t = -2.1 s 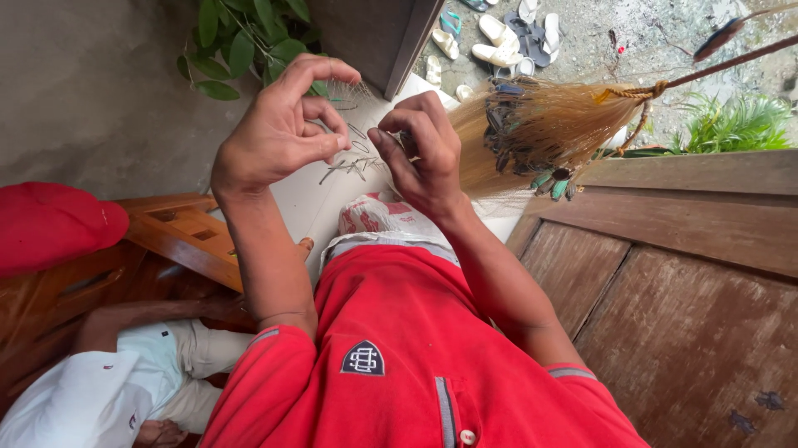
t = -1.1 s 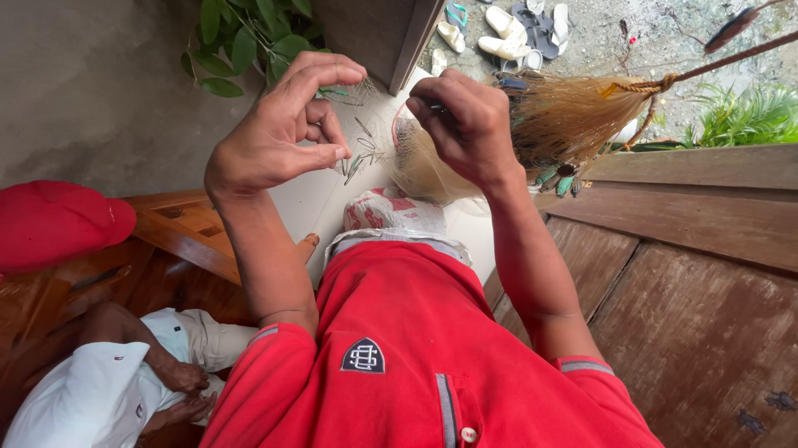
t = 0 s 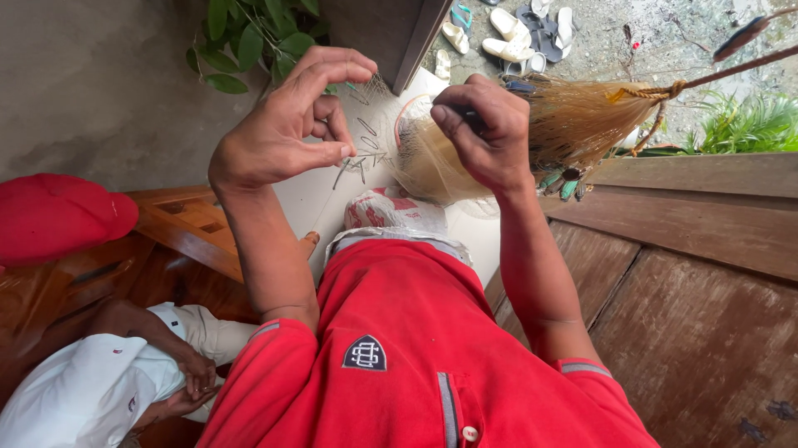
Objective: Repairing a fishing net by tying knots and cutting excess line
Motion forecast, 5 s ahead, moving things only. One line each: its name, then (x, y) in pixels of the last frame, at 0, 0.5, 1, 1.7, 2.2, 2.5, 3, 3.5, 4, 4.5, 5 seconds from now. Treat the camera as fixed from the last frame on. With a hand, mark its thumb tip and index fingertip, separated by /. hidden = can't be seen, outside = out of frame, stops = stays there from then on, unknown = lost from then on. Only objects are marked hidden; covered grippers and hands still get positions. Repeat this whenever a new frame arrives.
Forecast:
dark netting needle: (471, 119) (482, 126) (499, 130) (455, 128) (329, 135) (289, 166) (235, 237) (228, 271) (285, 320) (344, 365) (357, 386)
translucent fishing net with rings: (511, 134) (501, 138) (473, 142) (483, 138) (483, 134) (493, 141) (431, 158) (421, 182) (448, 194) (457, 264) (436, 293)
left hand: (346, 154)/(367, 80) (344, 153)/(362, 74) (338, 146)/(350, 68) (334, 153)/(336, 57) (329, 164)/(334, 71) (290, 153)/(335, 114) (204, 224)/(254, 178) (203, 258)/(252, 213) (264, 307)/(303, 256) (330, 357)/(357, 304) (345, 377)/(368, 332)
right hand: (431, 109)/(433, 107) (445, 127)/(448, 124) (459, 133)/(458, 129) (422, 131)/(421, 116) (338, 148)/(330, 120) (319, 168)/(312, 154) (407, 282)/(404, 260) (428, 296)/(425, 292) (447, 318)/(437, 318) (501, 354)/(490, 353) (516, 416)/(517, 413)

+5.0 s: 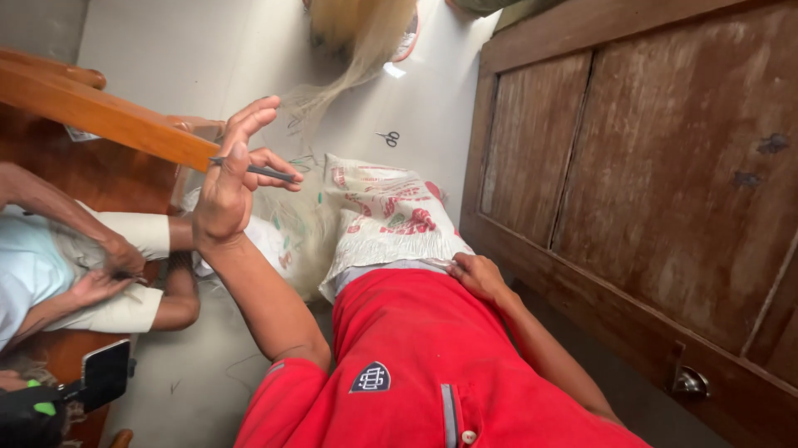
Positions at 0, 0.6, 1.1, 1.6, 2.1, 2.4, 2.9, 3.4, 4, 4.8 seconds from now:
dark netting needle: (258, 169) (328, 118) (337, 121) (328, 97) (341, 92) (354, 84) (358, 74) (371, 60) (363, 57) (352, 51)
small black-handled scissors: (389, 138) (389, 138) (389, 138) (389, 138) (389, 138) (389, 138) (389, 138) (389, 138) (420, 61) (441, 66)
translucent fishing net with rings: (349, 44) (376, 24) (364, 75) (343, 67) (365, 51) (379, 42) (382, 39) (396, 37) (371, 37) (376, 23)
left hand: (237, 141)/(271, 111) (318, 95)/(338, 80) (328, 108)/(342, 97) (318, 86)/(327, 79) (327, 80)/(336, 75) (344, 73)/(353, 73) (349, 63)/(357, 65) (364, 53)/(371, 53) (338, 75)/(347, 75) (344, 38)/(352, 39)
right hand: (452, 270)/(454, 270) (446, 277)/(444, 280) (445, 178)/(444, 175) (462, 157)/(462, 154) (450, 148)/(448, 147) (442, 146)/(440, 146) (436, 146)/(433, 148) (424, 105)/(422, 102) (403, 96)/(405, 90) (425, 104)/(422, 107)

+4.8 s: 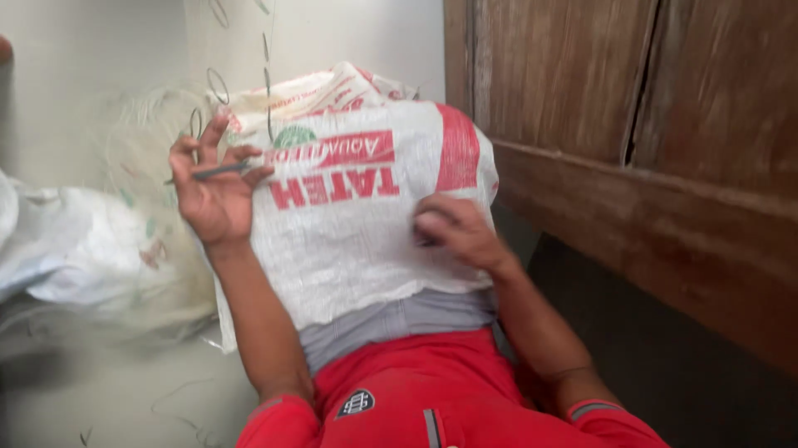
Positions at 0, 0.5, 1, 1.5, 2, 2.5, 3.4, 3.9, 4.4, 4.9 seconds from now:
dark netting needle: (212, 172) (216, 252) (243, 277) (336, 283) (391, 305) (404, 294) (515, 239) (531, 261) (360, 283) (312, 287)
small black-handled scissors: (426, 234) (315, 317) stops
translucent fishing net with rings: (231, 68) (229, 159) (233, 204) (223, 202) (210, 218) (225, 236) (230, 237) (238, 233) stops
left hand: (172, 158)/(196, 144) (178, 238)/(202, 222) (230, 261)/(255, 235) (215, 260)/(216, 257) (230, 278)/(212, 284) (242, 284)/(225, 284) (270, 297)/(232, 299) (276, 289)/(237, 294) (267, 287)/(233, 291) (261, 287)/(231, 291)
right hand: (420, 222)/(414, 223) (357, 277)/(358, 255) (245, 288)/(241, 269) (326, 288)/(324, 275) (389, 319)/(378, 308) (412, 300)/(397, 295) (525, 245)/(507, 240) (530, 266)/(516, 264) (356, 292)/(345, 277) (313, 293)/(294, 278)

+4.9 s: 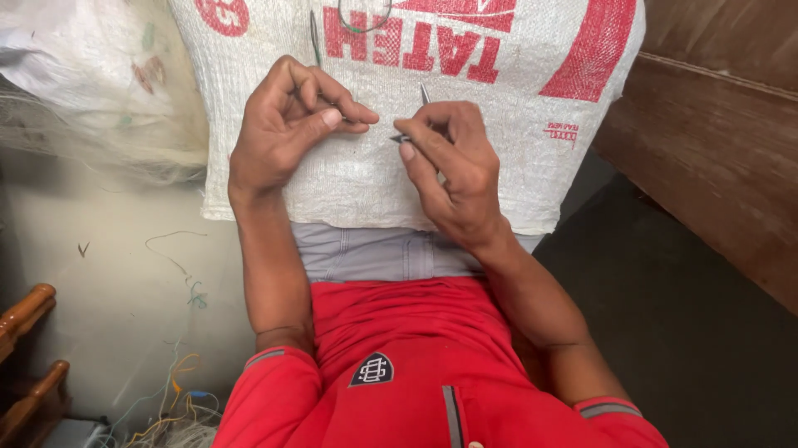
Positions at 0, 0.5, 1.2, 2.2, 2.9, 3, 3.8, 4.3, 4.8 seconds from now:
dark netting needle: (409, 138) (387, 125) (391, 124) (388, 117) (376, 119) (384, 118) (433, 127) (402, 120) (392, 112)
translucent fishing net with rings: (339, 25) (342, 38) (354, 40) (353, 26) (376, 25) (377, 25) (373, 23) (372, 22) (370, 28)
left hand: (336, 118)/(304, 107) (341, 135)/(311, 115) (340, 128)/(317, 114) (343, 114)/(319, 97) (361, 107)/(350, 90) (358, 103)/(347, 90) (337, 104)/(322, 84) (342, 98)/(317, 77) (336, 97)/(316, 79)
right hand: (405, 146)/(394, 119) (395, 134)/(387, 121) (398, 130)/(391, 121) (392, 120)/(385, 109) (402, 124)/(380, 104) (405, 120)/(398, 102) (426, 133)/(430, 105) (420, 128)/(398, 103) (413, 115)/(394, 100)

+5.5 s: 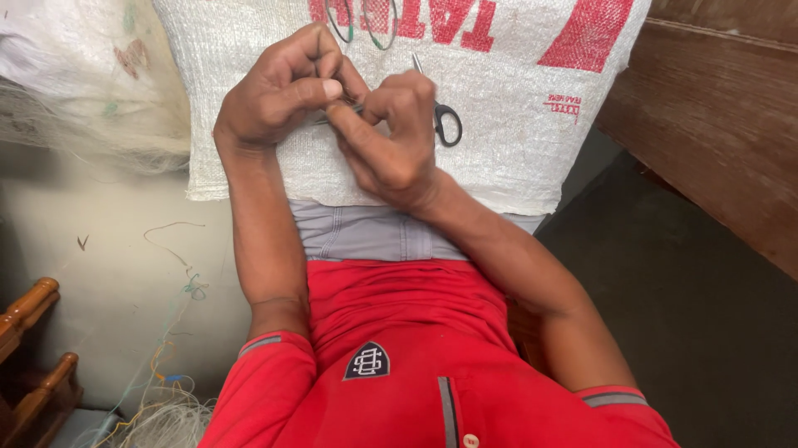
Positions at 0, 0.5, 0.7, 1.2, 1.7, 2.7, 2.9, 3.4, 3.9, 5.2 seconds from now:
dark netting needle: (342, 113) (363, 97) (372, 91) (397, 73) (408, 92) (412, 100) (427, 95) (428, 48) (441, 33) (412, 145)
translucent fishing net with rings: (359, 22) (362, 27) (367, 21) (359, 1) outside outside outside (346, 0) (351, 12) (350, 18)
left hand: (330, 91)/(320, 78) (337, 111)/(309, 82) (348, 117)/(310, 74) (346, 76)/(297, 52) (355, 69)/(307, 46) (343, 85)/(284, 57) (349, 80)/(285, 49) (352, 82)/(290, 54) (363, 87)/(300, 63) (335, 73)/(312, 46)
right hand: (334, 115)/(329, 113) (205, 328)/(207, 329) (184, 273)/(174, 268) (420, 65)/(393, 60) (398, 106)/(390, 76) (390, 116)/(392, 103) (394, 115)/(392, 113) (400, 67)/(390, 72) (412, 55)/(397, 59) (409, 158)/(402, 128)

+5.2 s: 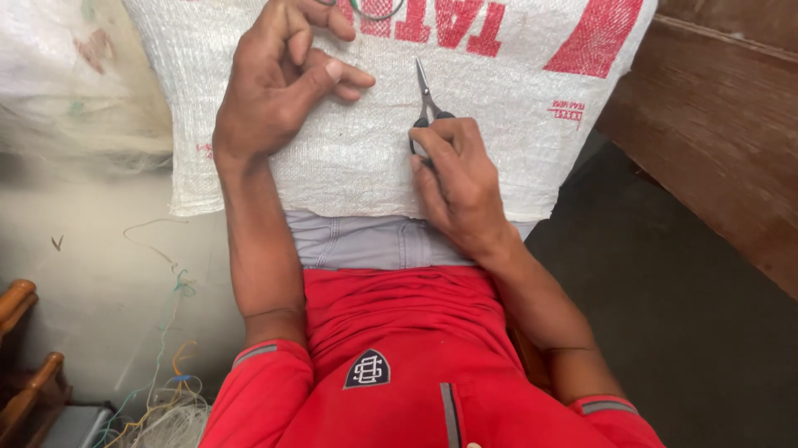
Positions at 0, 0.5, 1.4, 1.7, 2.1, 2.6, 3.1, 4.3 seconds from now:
small black-handled scissors: (428, 105) (428, 105) (428, 105) (437, 118) (437, 114) (484, 165) (397, 152) (391, 137)
translucent fishing net with rings: (362, 9) (385, 15) (353, 13) (347, 2) (348, 1) (367, 14) (369, 24) (370, 24)
left hand: (342, 67)/(319, 37) (340, 63)/(307, 52) (324, 85)/(292, 78) (326, 79)/(295, 72) (340, 89)/(302, 78) (355, 102)/(321, 88) (360, 112)/(323, 104) (368, 121)/(330, 110)
right hand: (415, 161)/(411, 131) (439, 299)/(425, 301) (453, 153)/(454, 133) (439, 148)/(449, 119) (436, 136)/(454, 101) (460, 204)/(467, 152) (390, 181)/(404, 142) (385, 162)/(400, 128)

